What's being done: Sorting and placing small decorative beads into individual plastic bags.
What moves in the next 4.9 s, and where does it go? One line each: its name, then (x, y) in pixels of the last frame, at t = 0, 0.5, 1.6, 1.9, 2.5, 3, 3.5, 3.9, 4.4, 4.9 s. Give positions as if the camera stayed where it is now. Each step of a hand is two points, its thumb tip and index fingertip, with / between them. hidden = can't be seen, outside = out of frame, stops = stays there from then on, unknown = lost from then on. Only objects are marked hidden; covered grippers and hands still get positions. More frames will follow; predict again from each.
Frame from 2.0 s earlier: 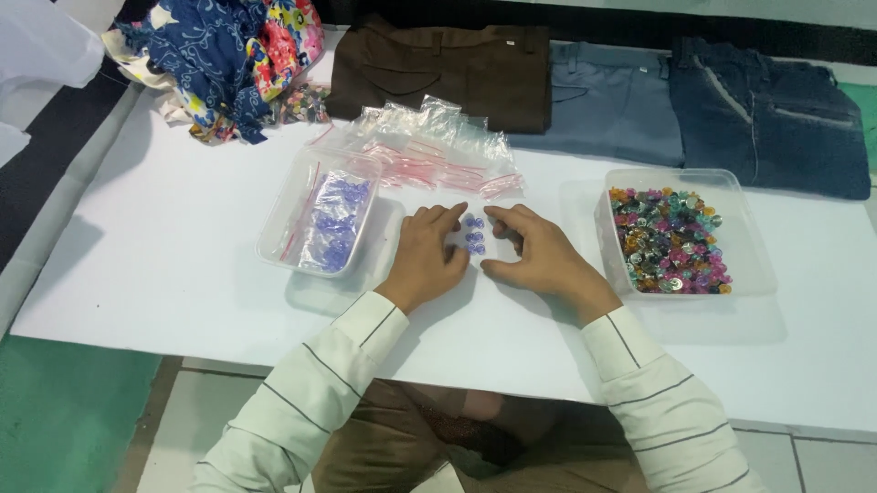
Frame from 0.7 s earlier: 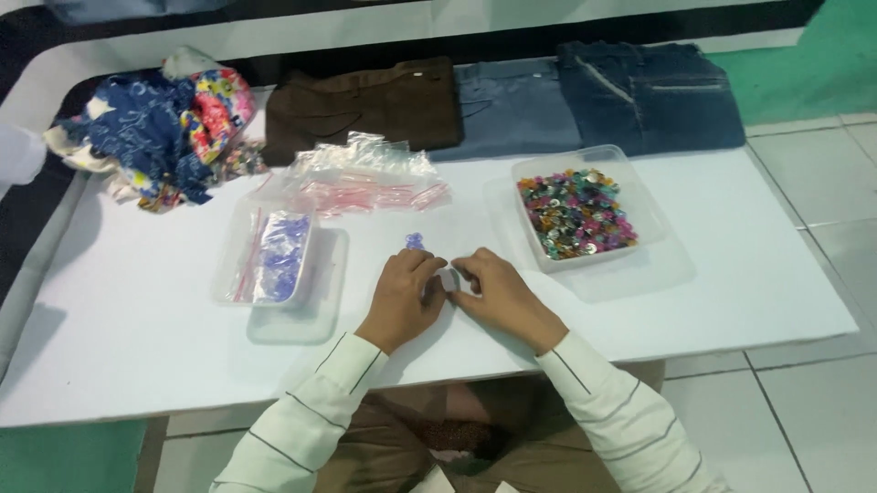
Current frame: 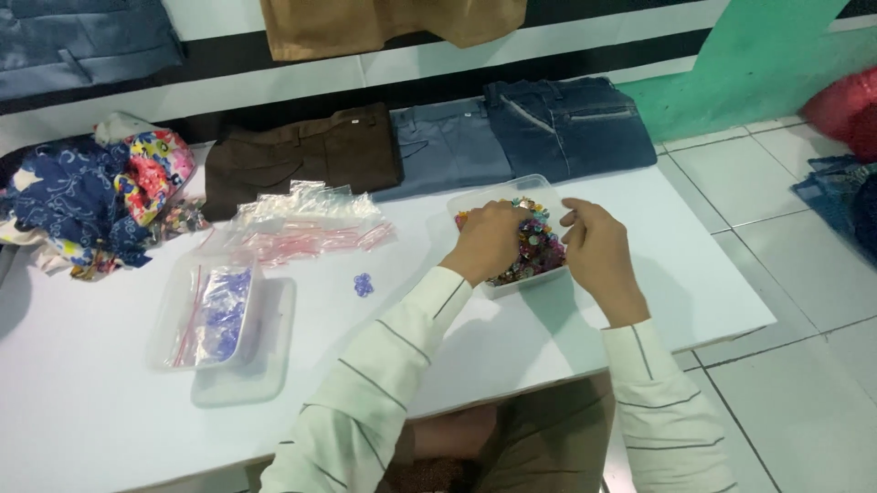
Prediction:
left hand: (508, 228)/(527, 219) (511, 229)/(512, 234) (486, 218)/(504, 207) (485, 220)/(504, 206) (502, 227)/(508, 206) (494, 228)/(506, 206) (489, 220)/(506, 201) (506, 221)/(513, 207) (486, 211)/(492, 200) (488, 215)/(497, 201)
right hand: (580, 225)/(564, 205) (589, 222)/(571, 202) (552, 234)/(550, 241) (533, 225)/(517, 213) (521, 210)/(510, 196) (528, 193)/(513, 202) (524, 227)/(518, 209) (520, 208)/(516, 202) (493, 240)/(487, 223) (511, 222)/(504, 199)

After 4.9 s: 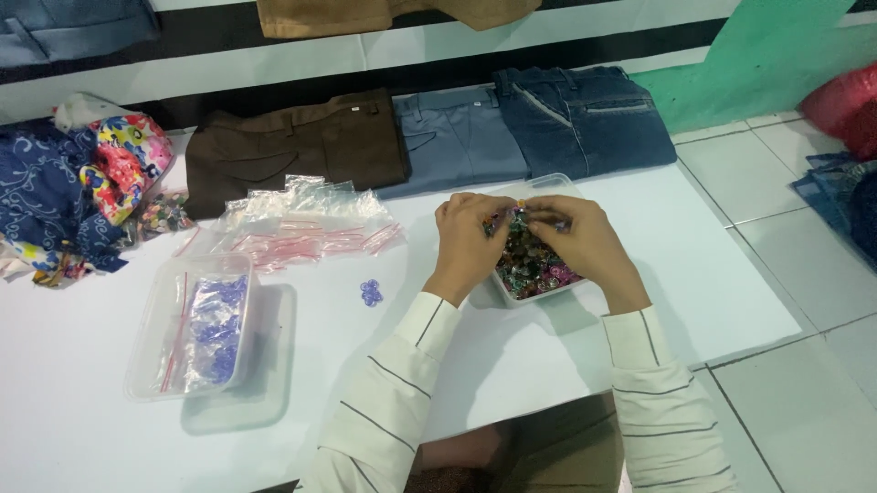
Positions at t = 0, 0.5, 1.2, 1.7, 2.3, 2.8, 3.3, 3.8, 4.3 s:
small cluster of purple beads: (371, 293) (371, 293) (371, 293) (371, 293) (371, 293) (371, 293) (355, 290) (357, 292) (351, 299)
left hand: (507, 220)/(517, 205) (511, 223)/(519, 210) (483, 225)/(486, 218) (491, 226)/(499, 216) (431, 263)/(431, 251) (356, 320)/(359, 309) (353, 313)/(342, 281) (332, 289)/(322, 270) (309, 262)/(308, 269)
right hand: (533, 229)/(524, 203) (529, 233)/(523, 199) (516, 240)/(506, 227) (517, 231)/(508, 214) (442, 265)/(424, 254) (371, 315)/(369, 304) (367, 311)/(357, 278) (361, 313)/(355, 285) (307, 241)/(308, 226)

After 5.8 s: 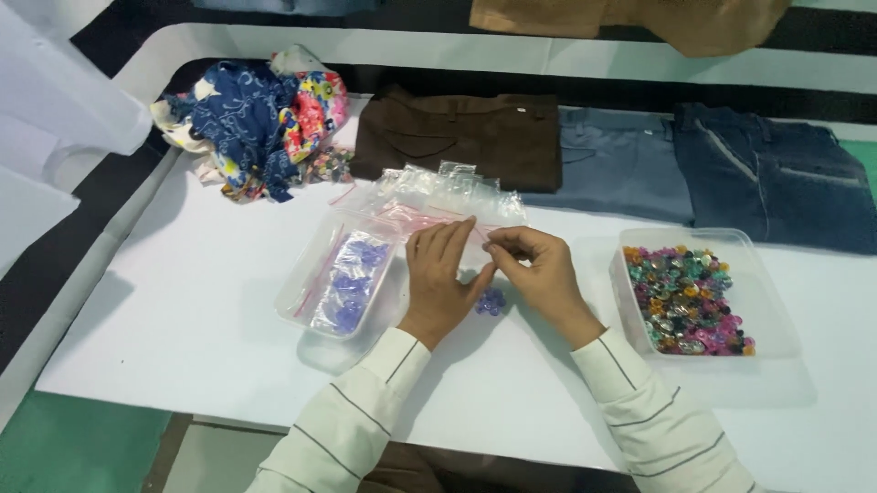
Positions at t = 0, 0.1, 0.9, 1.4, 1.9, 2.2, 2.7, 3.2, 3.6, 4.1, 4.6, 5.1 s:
small clear zip bag with red seal: (469, 234) (473, 235) (473, 252) (477, 254) (477, 259) (477, 264) (476, 260) (455, 248) (457, 252) (473, 257) (476, 258) (458, 252)
left hand: (497, 261)/(476, 217) (494, 260)/(475, 218) (497, 266)/(476, 217) (498, 275)/(482, 221) (491, 279)/(484, 226) (486, 284)/(487, 231) (495, 279)/(486, 234) (472, 258)/(459, 226) (478, 265)/(465, 230) (493, 274)/(481, 236) (495, 270)/(479, 234) (481, 258)/(463, 225)
right hand: (492, 250)/(486, 238) (494, 250)/(489, 239) (491, 240)/(488, 237) (498, 243)/(488, 237) (496, 251)/(486, 242) (491, 258)/(484, 241) (487, 257)/(491, 242) (511, 288)/(491, 273) (501, 296)/(484, 287) (501, 257)/(495, 246) (504, 251)/(498, 241) (498, 320)/(497, 299)

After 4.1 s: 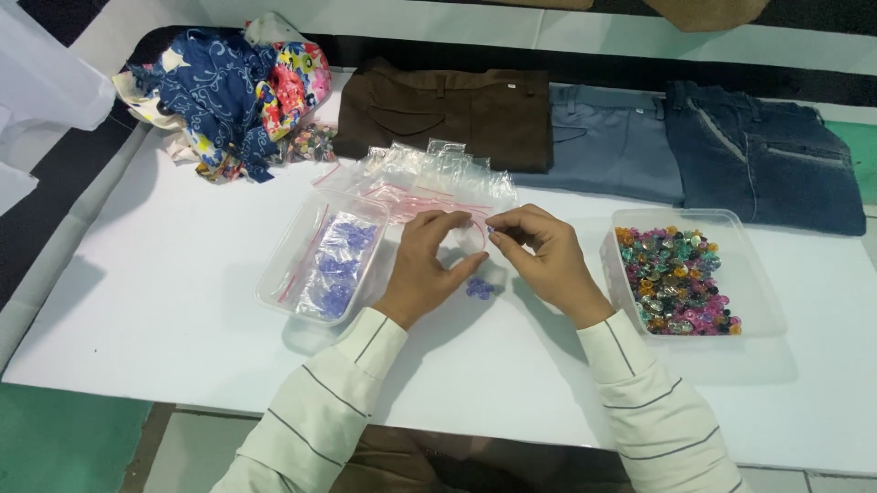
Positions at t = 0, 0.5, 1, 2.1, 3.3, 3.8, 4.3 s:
small cluster of purple beads: (480, 288) (480, 288) (478, 286) (471, 281) (471, 280) (469, 283) (466, 250)
small clear zip bag with red seal: (463, 237) (466, 238) (448, 232) (455, 236) (443, 231) (450, 235) (464, 241)
left hand: (483, 255)/(471, 216) (486, 250)/(469, 213) (472, 238)/(452, 205) (477, 248)/(461, 212) (469, 237)/(449, 201) (472, 244)/(454, 207) (482, 252)/(467, 212)
right hand: (492, 237)/(486, 226) (495, 231)/(489, 221) (489, 302)/(488, 280) (481, 289)/(482, 276) (489, 292)/(473, 266) (489, 277)/(468, 281) (494, 240)/(483, 223)

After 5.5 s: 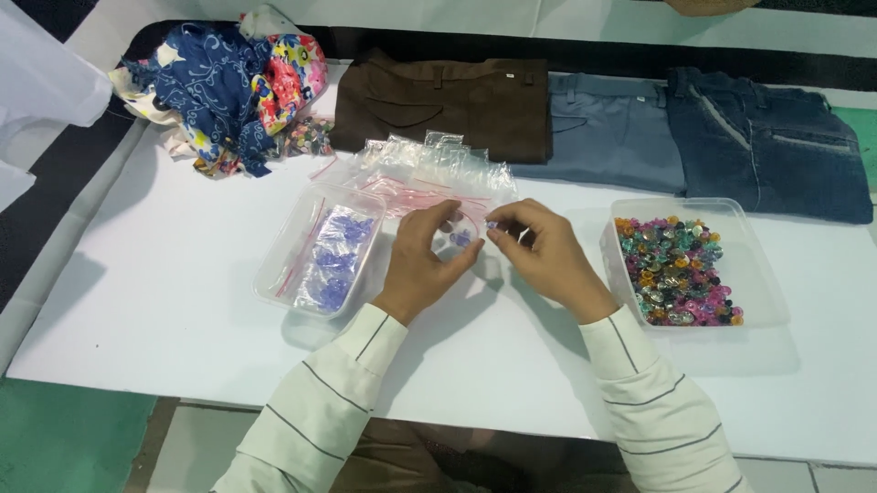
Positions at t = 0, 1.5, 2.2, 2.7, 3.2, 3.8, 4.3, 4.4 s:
small cluster of purple beads: (460, 240) (478, 264) (498, 265) (474, 248) (340, 233) (347, 230) (355, 240) (357, 243)
small clear zip bag with red seal: (460, 233) (481, 241) (495, 244) (490, 233) (347, 215) (346, 221) (351, 236) (353, 240)
left hand: (480, 244)/(459, 203) (477, 237)/(473, 189) (478, 249)/(471, 204) (461, 232)/(463, 216) (326, 195)/(303, 171) (315, 214)/(318, 212) (389, 244)/(382, 218) (447, 270)/(446, 252)
right hand: (492, 235)/(487, 219) (491, 228)/(495, 235) (492, 230)/(488, 227) (508, 225)/(510, 207) (362, 218)/(350, 211) (346, 228)/(354, 222) (404, 238)/(403, 224) (453, 262)/(452, 245)

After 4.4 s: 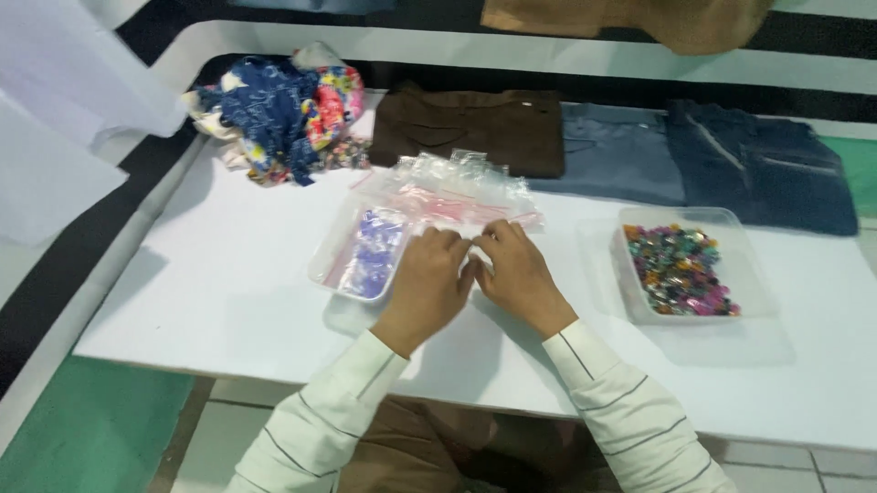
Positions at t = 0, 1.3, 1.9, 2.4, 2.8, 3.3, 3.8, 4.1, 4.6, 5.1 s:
left hand: (469, 266)/(468, 250) (634, 320)/(648, 301) (644, 287)/(650, 280) (638, 279)/(633, 275) (656, 277)/(658, 268) (666, 268)/(671, 264) (674, 267)/(671, 266) (667, 269)/(658, 267) (666, 271)/(673, 268) (668, 272)/(678, 264)
right hand: (474, 260)/(472, 246) (685, 290)/(678, 288) (715, 294)/(697, 288) (708, 297)/(695, 272) (741, 281)/(725, 251) (762, 277)/(758, 246) (767, 275)/(760, 249) (733, 272)/(716, 255) (719, 287)/(710, 268) (694, 299)/(695, 279)

